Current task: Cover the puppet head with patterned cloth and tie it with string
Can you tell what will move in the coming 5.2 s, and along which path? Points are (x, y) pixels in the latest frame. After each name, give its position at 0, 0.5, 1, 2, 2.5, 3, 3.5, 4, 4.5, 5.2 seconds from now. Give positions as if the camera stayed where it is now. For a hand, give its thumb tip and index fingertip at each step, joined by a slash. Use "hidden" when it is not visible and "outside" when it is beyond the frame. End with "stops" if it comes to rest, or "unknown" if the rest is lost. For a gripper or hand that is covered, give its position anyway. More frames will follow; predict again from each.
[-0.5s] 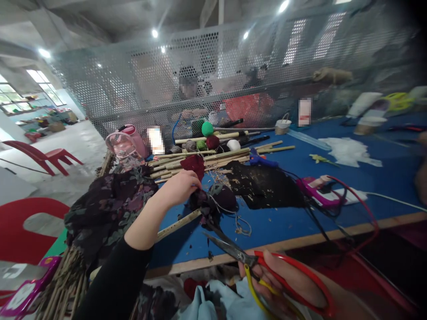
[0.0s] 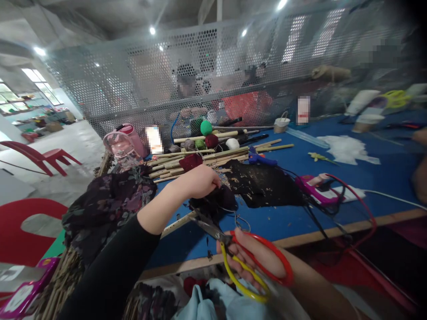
bamboo stick puppet with floral cloth head: (212, 206) (207, 203) (204, 203) (202, 202) (213, 206) (192, 179) (171, 201) (127, 213) (116, 215) (199, 212)
scissors with red and yellow handles: (227, 240) (240, 221) (248, 220) (281, 245) (268, 212) (252, 199) (257, 190) stops
thin gray string: (236, 218) (224, 201) (214, 187) (214, 187) (214, 187) (212, 187) (200, 209) (192, 202) (135, 217) (172, 197)
left hand: (211, 185)/(219, 190) (192, 199)/(189, 196) (199, 205)/(196, 201) (186, 193)/(180, 182) (210, 213)/(204, 201) (187, 190)/(188, 200) (172, 221)/(170, 212) (127, 235)/(128, 236) (119, 234)/(121, 242) (199, 231)/(194, 219)
right hand: (230, 221)/(219, 247) (246, 206)/(231, 229) (251, 205)/(233, 228) (297, 228)/(280, 269) (265, 216)/(260, 209) (234, 177)/(235, 159) (220, 208)/(251, 224) (217, 215)/(217, 209) (183, 216)/(180, 197) (203, 200)/(203, 183)

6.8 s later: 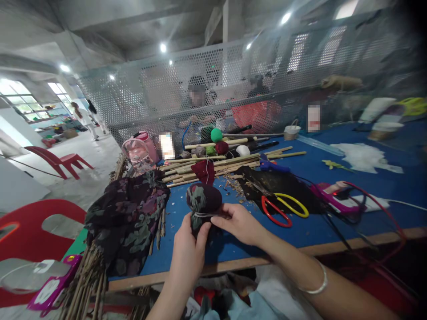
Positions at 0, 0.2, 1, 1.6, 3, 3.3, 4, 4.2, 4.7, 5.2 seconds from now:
bamboo stick puppet with floral cloth head: (203, 213) (202, 216) (206, 222) (204, 215) (209, 214) (207, 214) (240, 269) (236, 246) (201, 226) (219, 236)
thin gray string: (213, 214) (213, 217) (227, 228) (208, 173) (220, 213) (217, 213) (215, 190) (215, 183) (225, 199) (209, 170)
left hand: (205, 221)/(201, 214) (206, 225)/(199, 215) (199, 226)/(211, 235) (186, 197)/(167, 184) unknown
right hand: (211, 222)/(210, 221) (218, 214)/(240, 227) (212, 218)/(226, 214) (211, 214)/(214, 190) (225, 207)/(228, 221) (224, 206)/(228, 220) unknown

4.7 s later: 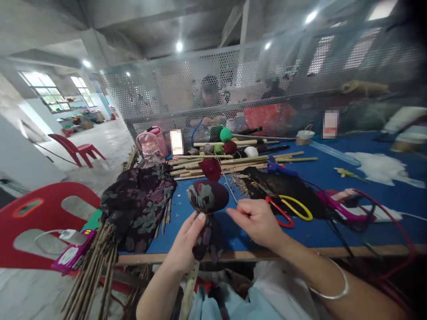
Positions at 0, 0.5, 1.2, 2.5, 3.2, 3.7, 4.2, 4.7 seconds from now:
bamboo stick puppet with floral cloth head: (206, 213) (222, 224) (210, 211) (208, 207) (205, 209) (217, 229) (203, 208) (192, 198)
thin gray string: (230, 191) (217, 164) (227, 204) (221, 205) (213, 201) (218, 182) (224, 181) (220, 198)
left hand: (204, 215)/(211, 218) (226, 227)/(230, 231) (209, 211)/(213, 210) (209, 206)/(209, 210) (209, 210)/(209, 215) (216, 225)/(219, 232) (203, 208)/(206, 209) (195, 198)/(197, 202)
right hand: (227, 210)/(247, 226) (205, 209)/(219, 207) (224, 199)/(226, 207) (227, 205)/(247, 214) (219, 196)/(251, 206) (215, 200)/(228, 199) (212, 207)/(234, 215) (215, 216)/(220, 229)

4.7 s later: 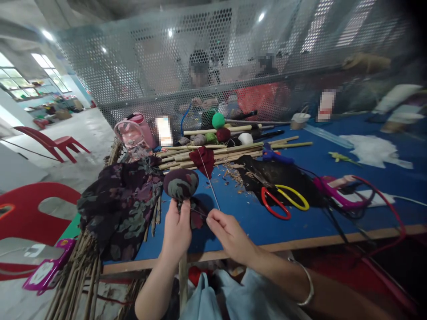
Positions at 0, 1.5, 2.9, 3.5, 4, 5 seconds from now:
bamboo stick puppet with floral cloth head: (181, 197) hidden (184, 200) (183, 200) (200, 216) (205, 226)
blue hot glue gun: (274, 156) (234, 206) (287, 146) (287, 159) stops
thin gray string: (213, 196) hidden (209, 203) (208, 183) (209, 175) (225, 182)
right hand: (208, 217)/(214, 230) (239, 218)/(229, 203) (302, 150)/(292, 142) (208, 226)/(209, 207) (211, 206)/(226, 206) (220, 197)/(219, 205)

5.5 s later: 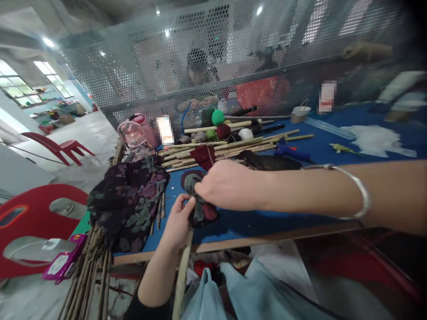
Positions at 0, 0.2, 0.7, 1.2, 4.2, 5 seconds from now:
bamboo stick puppet with floral cloth head: (197, 197) (189, 197) (222, 228) (189, 198) hidden hidden
thin gray string: (211, 159) (208, 195) (221, 172) (204, 195) (219, 169) (227, 137)
left hand: (199, 198)/(196, 200) (186, 197)/(184, 203) (217, 224)/(215, 223) (189, 199)/(187, 205) unknown
right hand: (209, 199)/(211, 201) (217, 196)/(220, 201) (222, 198)/(223, 204) (217, 194)/(218, 196) (197, 139)/(203, 140) (195, 30)/(196, 44)

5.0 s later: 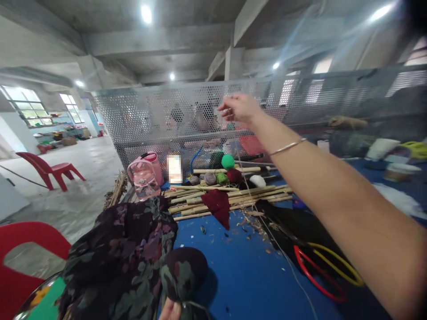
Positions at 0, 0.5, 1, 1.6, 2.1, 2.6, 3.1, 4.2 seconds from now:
bamboo stick puppet with floral cloth head: hidden (226, 315) outside outside outside outside outside outside
thin gray string: (250, 191) (296, 290) (288, 319) (261, 253) outside outside outside outside
right hand: (223, 99)/(222, 109) outside/(231, 274) outside outside outside outside outside outside

